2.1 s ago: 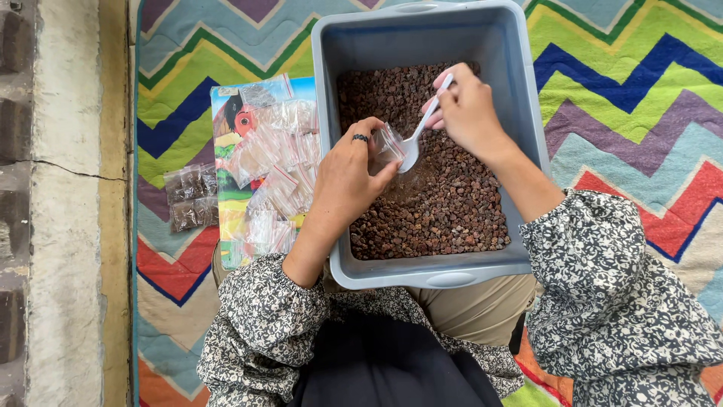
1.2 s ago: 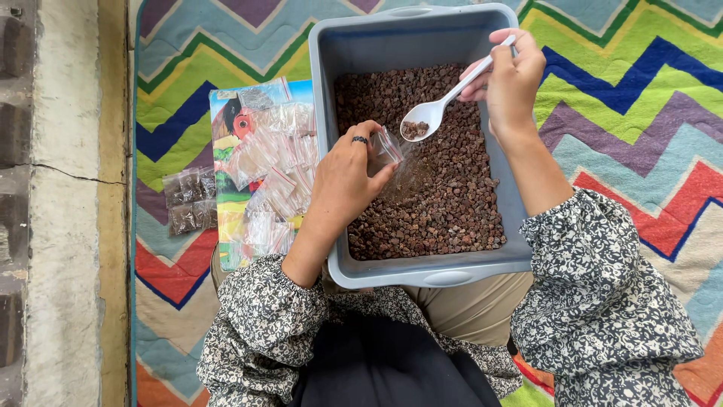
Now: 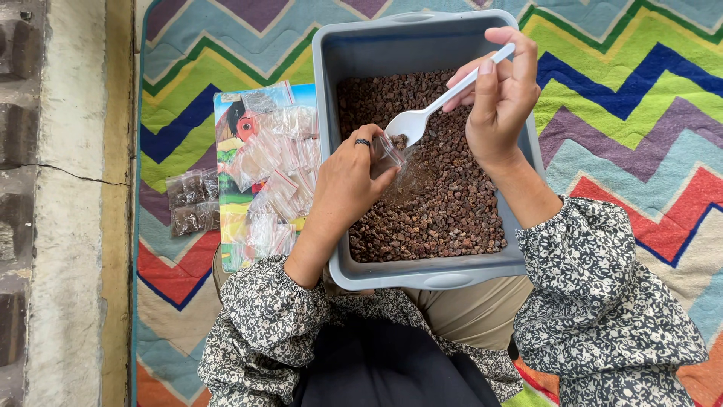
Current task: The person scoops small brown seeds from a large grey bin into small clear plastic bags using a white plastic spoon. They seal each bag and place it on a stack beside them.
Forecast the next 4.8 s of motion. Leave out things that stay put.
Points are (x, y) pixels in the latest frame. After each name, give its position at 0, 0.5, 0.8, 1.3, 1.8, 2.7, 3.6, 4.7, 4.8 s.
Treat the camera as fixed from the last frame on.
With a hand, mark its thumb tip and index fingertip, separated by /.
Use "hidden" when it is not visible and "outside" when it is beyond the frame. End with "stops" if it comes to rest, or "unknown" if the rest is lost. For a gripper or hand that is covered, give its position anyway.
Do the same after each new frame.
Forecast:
white plastic spoon: (445, 98) (442, 102) (448, 101) (445, 105) (447, 99) (413, 144) (442, 98) (421, 121) (408, 134)
right hand: (490, 60)/(488, 41) (486, 64)/(482, 49) (498, 71)/(492, 56) (492, 71)/(487, 67) (498, 65)/(496, 58) (429, 108)/(420, 109) (492, 51)/(484, 44) (443, 85)/(432, 85) (424, 105)/(415, 101)

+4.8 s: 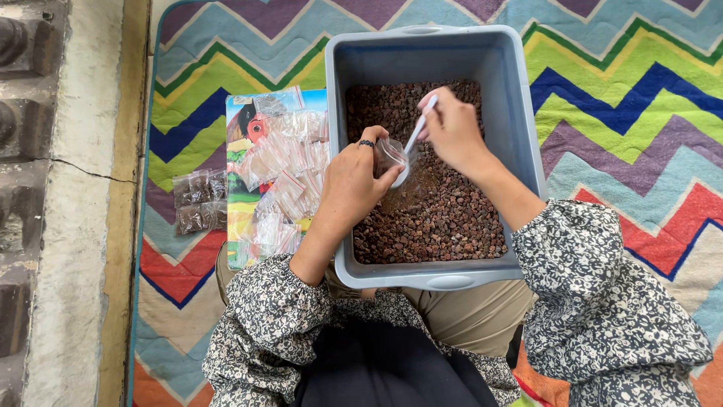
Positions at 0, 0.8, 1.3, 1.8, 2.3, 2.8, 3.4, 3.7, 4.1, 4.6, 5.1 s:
white plastic spoon: (413, 139) (464, 97) (448, 108) (463, 96) (432, 168) stops
small clear zip bag: (389, 158) (390, 158) (388, 157) (390, 157) (390, 156) (388, 152) (406, 140) (402, 147) (402, 150) (401, 151) (398, 155)
left hand: (399, 169)/(383, 137) (398, 171)/(387, 138) (399, 172)/(386, 141) (400, 168)/(385, 136) (397, 170)/(381, 135) (396, 158)/(382, 130) (411, 146)/(409, 133) (407, 139)/(408, 131) (404, 137)/(408, 131) (399, 139)/(400, 156) (399, 142)/(403, 149)
right hand: (429, 111)/(421, 108) (517, 58)/(505, 51) (492, 70)/(484, 63) (512, 59)/(503, 51) (450, 137)/(453, 135) (405, 153)/(401, 153) (425, 119)/(420, 127) (419, 129)/(417, 137) (420, 130)/(418, 136) (413, 140)/(414, 146) (412, 145)/(413, 158)

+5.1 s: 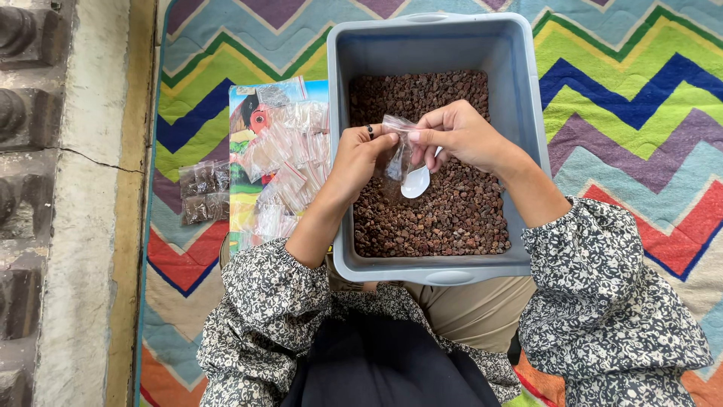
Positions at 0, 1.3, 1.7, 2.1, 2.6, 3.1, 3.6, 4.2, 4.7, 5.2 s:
small clear zip bag: (396, 148) (405, 160) (410, 153) (409, 154) (409, 146) (410, 151) (408, 157) (413, 144) (194, 290) (186, 211)
left hand: (398, 135)/(402, 142) (399, 149)/(394, 171) (394, 143)/(407, 143) (402, 133)/(408, 138) (410, 143)/(410, 137) (405, 128)/(409, 132) (406, 136)/(407, 139) (400, 167)/(395, 132) (136, 309)/(132, 281) (172, 216)/(164, 205)
right hand: (411, 138)/(411, 151) (418, 142)/(417, 160) (423, 136)/(420, 154) (421, 139)/(416, 143) (419, 136)/(418, 140) (418, 133)/(420, 140) (410, 139)/(413, 147) (416, 136)/(420, 145) (195, 305)/(207, 259) (195, 219)/(201, 207)

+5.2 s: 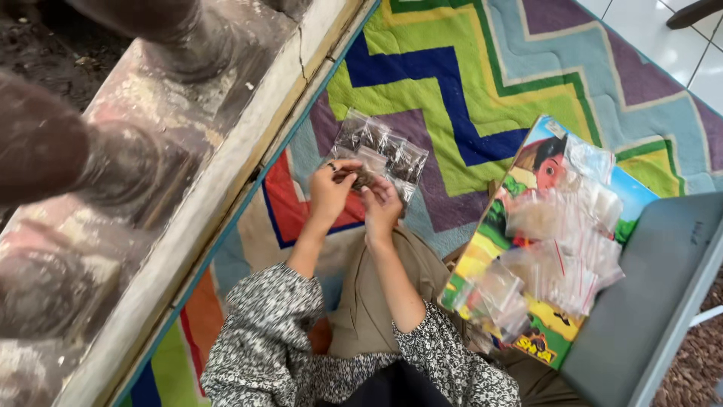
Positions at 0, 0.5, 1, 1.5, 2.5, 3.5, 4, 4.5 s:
white plastic spoon: (712, 313) (712, 313) (712, 313) (712, 313) (712, 313) (661, 315) outside (697, 333)
small clear zip bag: (364, 175) (380, 178) (412, 201) stops
small clear zip bag: hidden hidden hidden (555, 316) outside outside outside outside
left hand: (357, 176)/(361, 163) (382, 145)/(385, 142) (424, 148)/(427, 144) (525, 321)/(557, 290) outside outside outside outside
right hand: (364, 187)/(375, 177) (385, 166)/(397, 156) (415, 194)/(440, 173) (589, 315)/(617, 293) outside (701, 290)/(709, 311) outside outside/(720, 306)

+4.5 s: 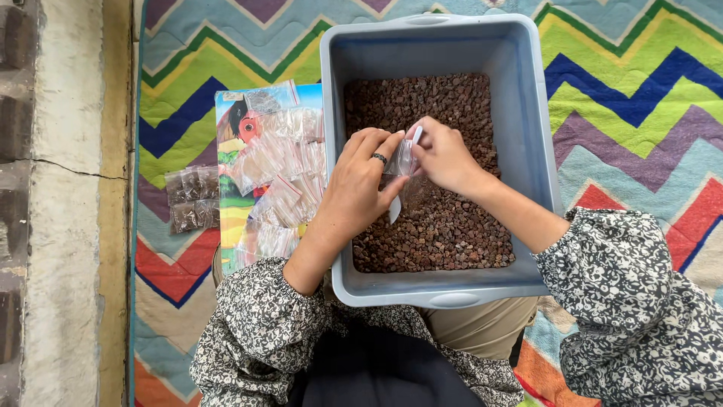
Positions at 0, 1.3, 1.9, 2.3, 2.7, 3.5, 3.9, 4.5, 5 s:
white plastic spoon: (406, 172) (467, 125) (485, 131) (443, 151) (418, 174) (469, 122) (466, 127) (498, 102) (419, 146)
left hand: (405, 178)/(402, 134) (412, 185)/(402, 143) (410, 189)/(401, 150) (409, 188)/(399, 149) (409, 189)/(400, 148) (409, 180)/(396, 142) (410, 181)/(398, 148) (409, 178)/(394, 141) (408, 170)/(386, 136)
right hand: (410, 146)/(406, 138) (510, 82)/(511, 65) (530, 101)/(529, 79) (459, 118)/(451, 115) (425, 145)/(419, 145) (517, 79)/(511, 67) (511, 88)/(505, 73) (550, 75)/(547, 64) (445, 117)/(437, 117)

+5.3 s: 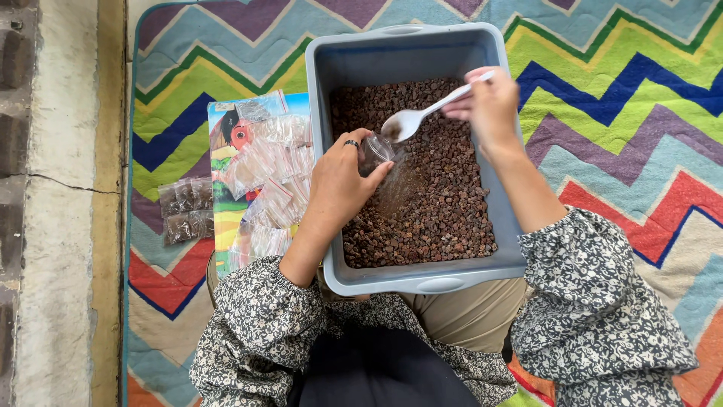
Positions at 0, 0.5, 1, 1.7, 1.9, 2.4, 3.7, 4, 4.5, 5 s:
white plastic spoon: (436, 106) (443, 110) (444, 107) (444, 108) (443, 109) (445, 107) (454, 105) (452, 104) (448, 106) (442, 131)
right hand: (475, 79)/(466, 78) (490, 76)/(478, 70) (489, 72)/(482, 68) (491, 73)/(485, 67) (487, 74)/(481, 70) (491, 76)/(487, 72) (508, 70)/(495, 63) (504, 68)/(491, 63) (501, 74)/(488, 66) (472, 93)/(463, 78)

